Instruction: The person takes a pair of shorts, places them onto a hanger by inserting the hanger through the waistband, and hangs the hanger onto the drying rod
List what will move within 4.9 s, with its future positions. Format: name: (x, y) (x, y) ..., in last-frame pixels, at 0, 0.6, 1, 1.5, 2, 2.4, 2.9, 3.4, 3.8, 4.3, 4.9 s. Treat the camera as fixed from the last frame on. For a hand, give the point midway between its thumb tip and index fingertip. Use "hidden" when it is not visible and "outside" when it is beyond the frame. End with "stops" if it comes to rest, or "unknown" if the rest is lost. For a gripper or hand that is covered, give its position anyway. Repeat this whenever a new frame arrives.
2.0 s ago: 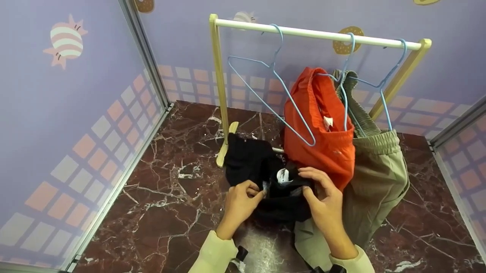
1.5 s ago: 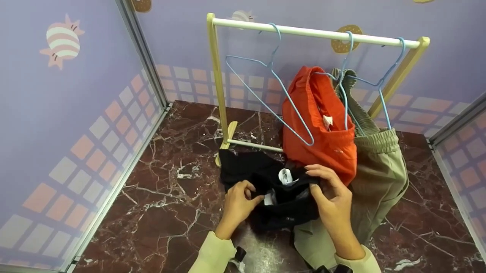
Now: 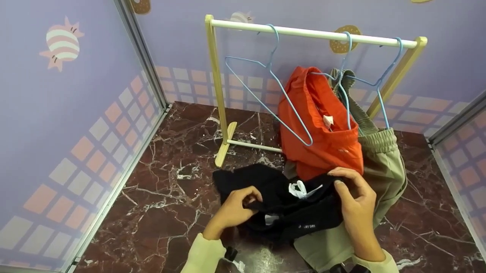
black shorts: (279, 203) (280, 205) (277, 205) (275, 204) (275, 204) (276, 205) (275, 210) stops
left hand: (256, 201) (250, 195) (243, 188) (235, 183) (235, 180) (234, 175) (239, 174) (244, 176) stops
right hand: (331, 173) (328, 177) (325, 184) (322, 193) (322, 193) (319, 193) (311, 198) (306, 200) (308, 191) (310, 169) (305, 149)

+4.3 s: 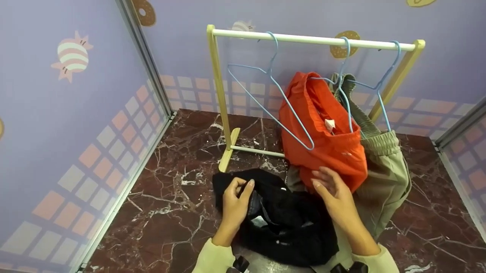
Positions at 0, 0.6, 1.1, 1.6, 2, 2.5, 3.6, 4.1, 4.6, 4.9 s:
blue wire hanger: (270, 94) (270, 94) (270, 94) (270, 93) (270, 93) (269, 94) (280, 80) (281, 90) (291, 102) (284, 113)
right hand: (313, 173) (307, 153) (302, 146) (298, 144) (291, 139) (283, 132) (282, 130) (288, 140) (303, 144) (305, 155)

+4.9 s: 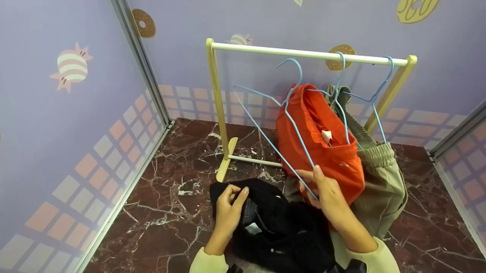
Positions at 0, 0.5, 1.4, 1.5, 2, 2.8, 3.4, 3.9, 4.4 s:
blue wire hanger: (282, 125) (282, 137) (299, 164) (300, 167) (302, 180) (309, 199) (316, 206) (318, 213) (316, 218)
left hand: (243, 189) (243, 187) (240, 184) (239, 184) (238, 183) (230, 184) (230, 176) (232, 181) (242, 184)
right hand: (302, 166) (309, 179) (332, 204) (334, 207) (342, 218) (355, 231) (365, 234) (372, 240) (374, 243)

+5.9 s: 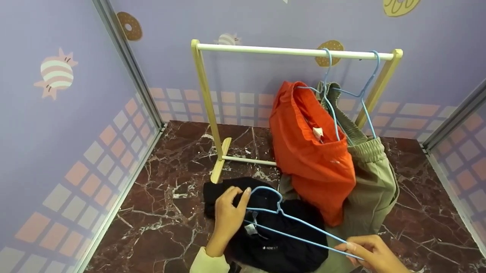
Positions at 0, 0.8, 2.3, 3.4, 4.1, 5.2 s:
blue wire hanger: (279, 221) (273, 221) (261, 222) (261, 220) (259, 218) (247, 213)
left hand: (245, 191) (252, 198) (259, 208) (248, 206) (243, 205) (234, 199)
right hand: (341, 244) (332, 241) (323, 240) (298, 223) (302, 227) (318, 224)

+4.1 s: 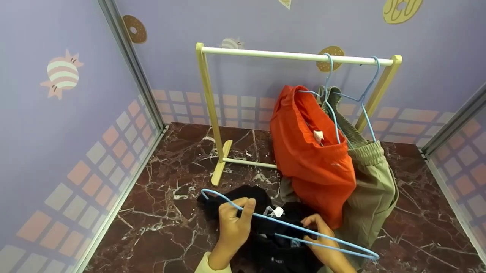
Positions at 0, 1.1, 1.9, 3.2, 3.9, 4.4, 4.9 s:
black shorts: (267, 231) (269, 232) (276, 229) (277, 228) (275, 231) (269, 233) (267, 236)
blue wire hanger: (260, 219) (249, 214) (249, 213) (251, 211) (255, 214) (258, 219) (255, 220)
left hand: (245, 206) (235, 200) (237, 199) (244, 200) (254, 205) (258, 208) (254, 204)
right hand: (302, 229) (318, 227) (334, 214) (342, 207) (331, 208) (309, 211) (299, 229)

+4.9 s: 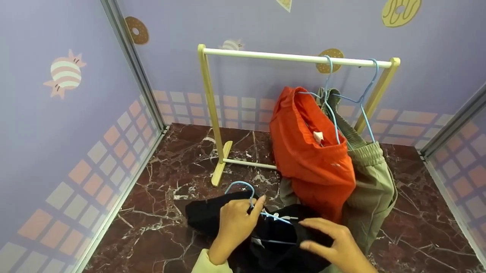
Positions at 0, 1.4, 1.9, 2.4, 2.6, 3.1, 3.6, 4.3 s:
black shorts: (267, 235) (265, 236) (265, 236) (267, 238) (270, 238) (277, 243) (285, 243) (289, 239)
blue wire hanger: (255, 220) (254, 219) (257, 221) (261, 222) (267, 223) (283, 220) (290, 221) (290, 214)
left hand: (254, 204) (253, 203) (257, 206) (260, 213) (260, 215) (251, 211) (238, 210) (233, 213)
right hand: (299, 229) (298, 227) (298, 233) (305, 233) (312, 232) (330, 230) (340, 233) (344, 226)

